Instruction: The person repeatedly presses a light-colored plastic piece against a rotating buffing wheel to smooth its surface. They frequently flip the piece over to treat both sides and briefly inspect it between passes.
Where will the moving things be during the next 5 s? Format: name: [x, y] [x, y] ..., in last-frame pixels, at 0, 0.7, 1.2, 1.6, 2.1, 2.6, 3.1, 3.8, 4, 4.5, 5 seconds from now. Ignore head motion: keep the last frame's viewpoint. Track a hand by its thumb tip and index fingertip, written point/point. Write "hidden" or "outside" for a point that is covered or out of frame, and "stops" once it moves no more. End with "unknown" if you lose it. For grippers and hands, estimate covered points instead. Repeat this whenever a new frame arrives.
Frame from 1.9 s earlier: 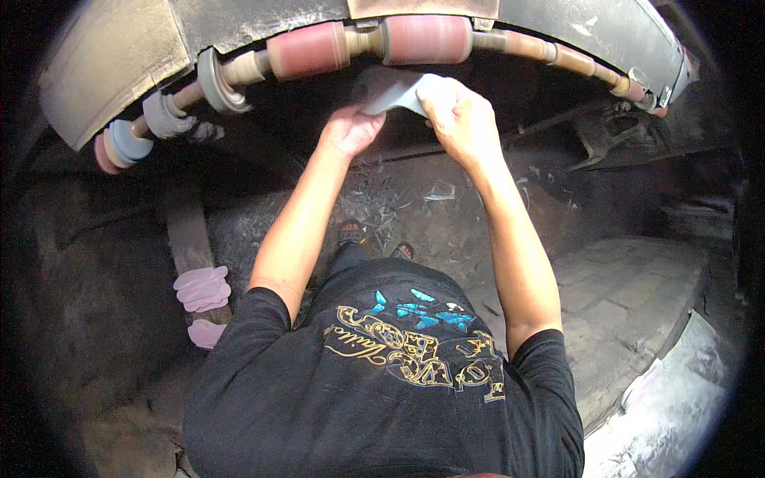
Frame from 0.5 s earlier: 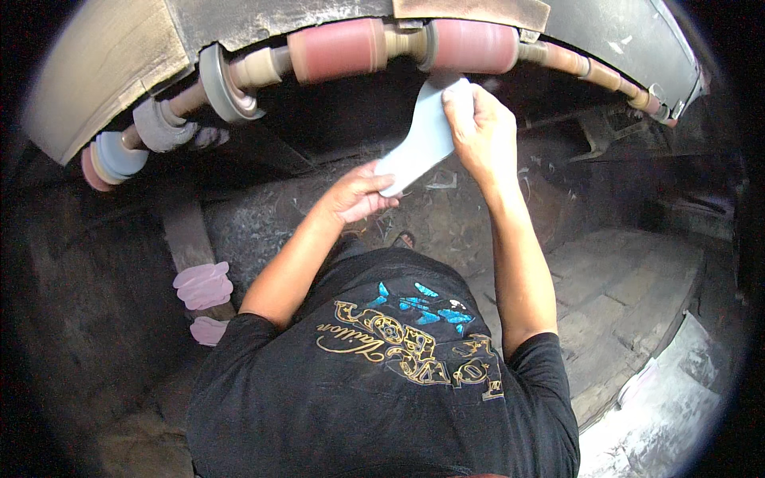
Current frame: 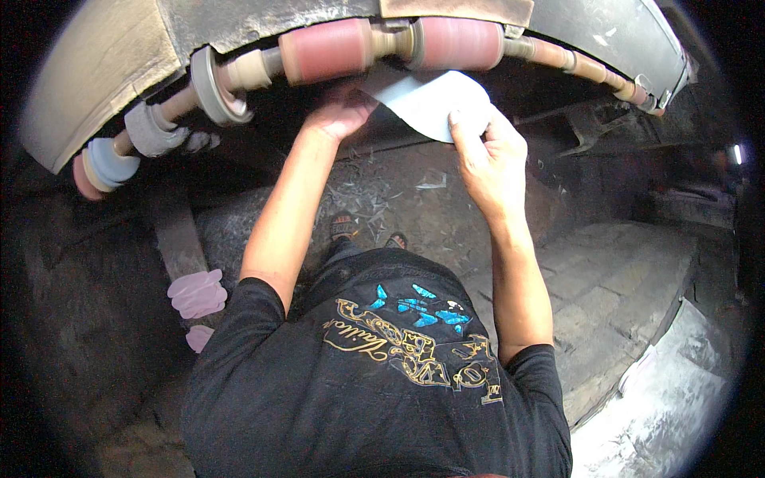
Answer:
light blue and pink insole: [421, 98] [456, 165] [415, 151] [394, 105] [506, 138] [409, 123] [445, 93] [439, 177] [412, 158] [404, 105] [485, 160]
left hand: [355, 72]/[362, 64] [458, 115]/[470, 105] [403, 199]/[418, 186] [341, 126]/[358, 114] [415, 91]/[449, 92] [351, 104]/[369, 94] [374, 59]/[399, 49] [454, 128]/[463, 120] [412, 175]/[425, 171] [348, 137]/[359, 124] [430, 86]/[448, 77]
right hand: [455, 114]/[456, 122] [454, 230]/[458, 223] [424, 84]/[431, 97] [433, 96]/[436, 102] [542, 198]/[538, 185] [444, 133]/[441, 120] [487, 106]/[484, 93] [459, 150]/[458, 141] [423, 104]/[423, 105] [446, 104]/[445, 102] [495, 231]/[499, 222]

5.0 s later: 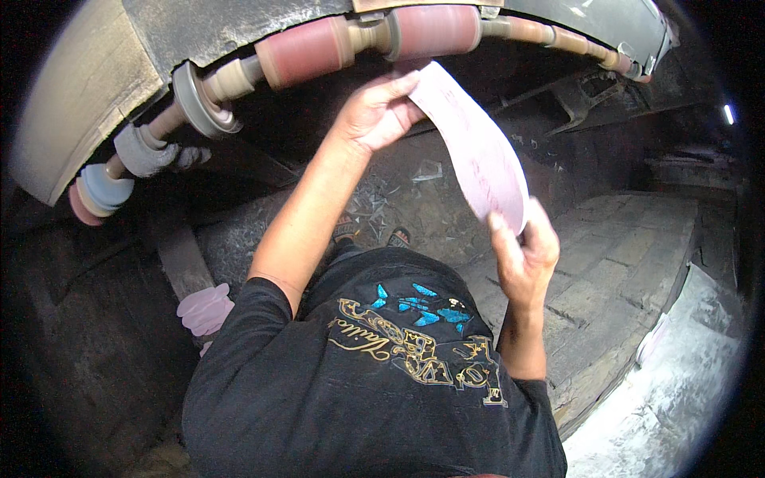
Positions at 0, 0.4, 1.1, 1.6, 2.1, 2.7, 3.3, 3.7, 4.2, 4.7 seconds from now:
light blue and pink insole: [475, 146] [422, 173] [382, 91] [448, 139] [275, 253] [208, 294] hidden hidden hidden hidden
light blue and pink insole: hidden hidden hidden hidden hidden hidden [653, 339] [647, 334] [510, 197] [394, 83]
left hand: [410, 78]/[428, 67] [426, 117]/[438, 110] [318, 92]/[330, 81] [393, 133]/[409, 119] [274, 257]/[275, 255] [249, 289]/[247, 292] [296, 226]/[294, 232] [382, 205]/[378, 201] [460, 203]/[464, 191] [333, 76]/[345, 65]
right hand: [492, 216]/[495, 206] [433, 127]/[435, 119] [422, 82]/[420, 86] [494, 165]/[488, 156] [419, 234]/[425, 235] [420, 233]/[425, 233] [668, 285]/[674, 290] [660, 307]/[662, 313] [549, 163]/[545, 153] [421, 85]/[425, 79]

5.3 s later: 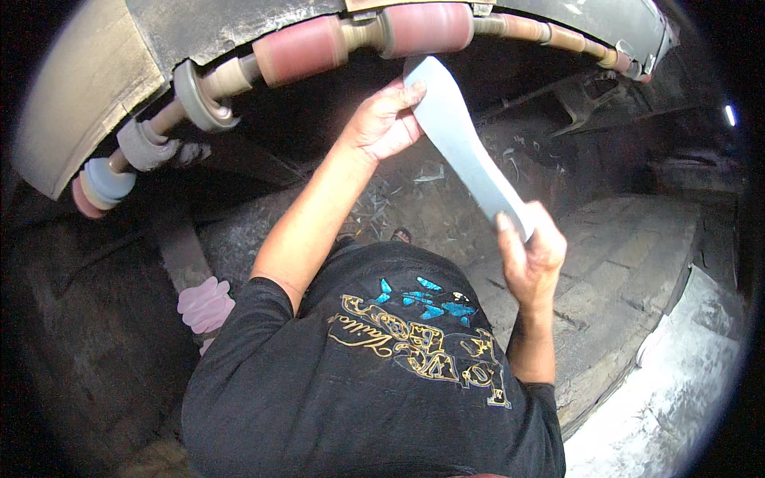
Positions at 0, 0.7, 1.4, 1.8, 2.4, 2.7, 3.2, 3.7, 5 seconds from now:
light blue and pink insole: [465, 146] [406, 135] [419, 91] [477, 145] [407, 149] [385, 131] [406, 84] [403, 122] [436, 154]
left hand: [417, 87]/[436, 77] [408, 190]/[422, 178] [353, 92]/[369, 84] [427, 77]/[444, 68] [401, 170]/[416, 159] [355, 169]/[367, 153] [329, 61]/[342, 53] [349, 106]/[376, 98] [439, 109]/[452, 99]
right hand: [501, 220]/[505, 209] [409, 78]/[423, 86] [448, 112]/[454, 115] [492, 220]/[497, 213] [402, 89]/[408, 95] [406, 87]/[408, 91] [430, 84]/[428, 84] [464, 159]/[451, 120] [449, 142]/[453, 135]

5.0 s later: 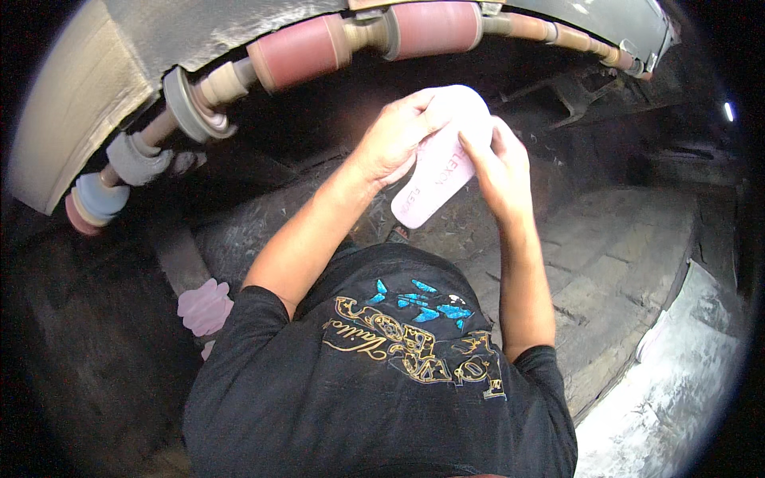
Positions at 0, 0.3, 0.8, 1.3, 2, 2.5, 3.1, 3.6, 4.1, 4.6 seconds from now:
light blue and pink insole: [441, 158] [406, 141] [398, 93] [485, 131] [402, 152] [373, 94] [490, 153] [313, 229] [209, 285] hidden
left hand: [444, 110]/[456, 99] [387, 193]/[398, 176] [329, 91]/[343, 75] [403, 75]/[419, 59] [402, 190]/[416, 180] [317, 112]/[334, 99] [454, 103]/[465, 87] [325, 233]/[324, 226] [216, 280]/[220, 279] [293, 276]/[295, 281]
right hand: [453, 144]/[456, 135] [413, 81]/[415, 87] [430, 95]/[430, 87] [519, 177]/[520, 163] [400, 78]/[404, 89] [411, 88]/[413, 90] [496, 229]/[497, 222] [417, 234]/[423, 233] [403, 241]/[409, 237] [499, 203]/[512, 192]

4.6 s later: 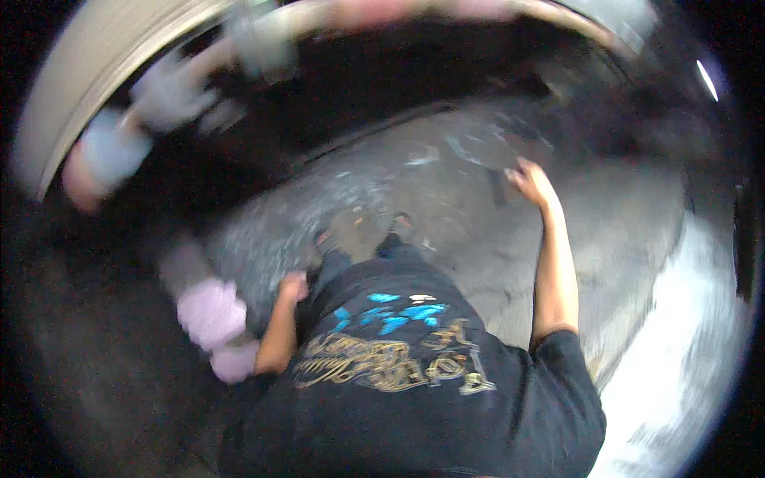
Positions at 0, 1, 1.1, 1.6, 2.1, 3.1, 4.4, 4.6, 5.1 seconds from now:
light blue and pink insole: hidden [661, 252] [653, 200] [451, 116] [418, 52] [441, 120] [496, 80] [494, 113] [438, 125]
left hand: [301, 275]/[303, 280] [414, 183]/[409, 184] [463, 180]/[457, 178] [397, 131]/[398, 117] [355, 54]/[363, 45] [442, 139]/[446, 130] [408, 39]/[421, 30] [441, 51]/[457, 47] [432, 115]/[440, 108]
right hand: [506, 173]/[516, 164] [675, 231]/[674, 241] [664, 190]/[660, 192] [504, 118]/[497, 112] [463, 54]/[465, 47] [453, 72]/[452, 75] [538, 108]/[539, 106] [523, 176]/[525, 171] [429, 65]/[431, 71]

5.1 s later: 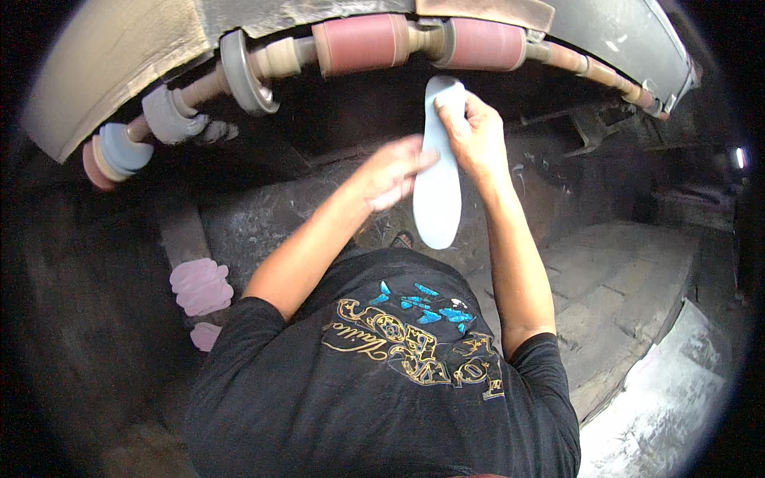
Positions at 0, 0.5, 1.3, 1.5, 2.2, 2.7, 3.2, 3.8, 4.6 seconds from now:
light blue and pink insole: [439, 165] [410, 121] [508, 158] [458, 155] [468, 102] [480, 162] [428, 142] [447, 95] [464, 175]
left hand: [433, 154]/[447, 146] [364, 149]/[377, 136] [436, 99]/[472, 110] [408, 121]/[427, 116] [397, 64]/[421, 50] [488, 122]/[497, 108] [421, 197]/[431, 189] [377, 90]/[390, 76] [475, 122]/[484, 115]
right hand: [440, 101]/[445, 106] [446, 97]/[446, 100] [552, 215]/[547, 189] [504, 199]/[510, 156] [514, 120]/[511, 110] [467, 227]/[470, 218] [444, 84]/[449, 95] [488, 122]/[488, 118] [482, 138]/[480, 134]

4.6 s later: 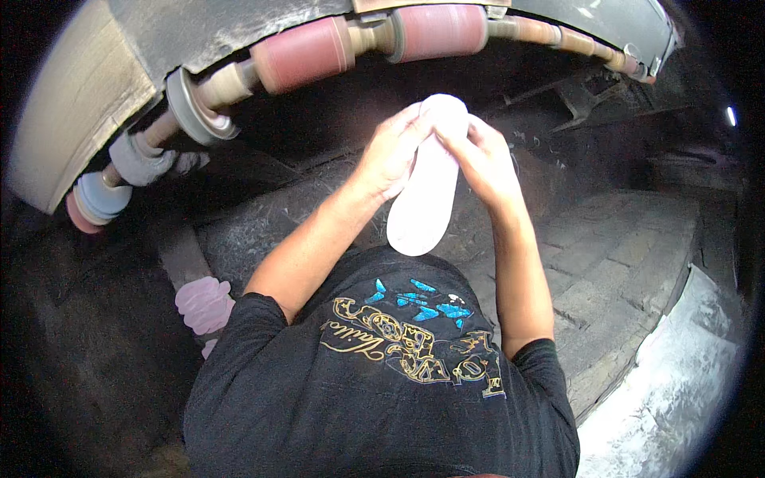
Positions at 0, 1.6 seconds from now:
light blue and pink insole: [428, 177] [335, 214]
left hand: [431, 119]/[443, 109] [341, 222]/[339, 212]
right hand: [443, 135]/[442, 129] [420, 234]/[423, 234]

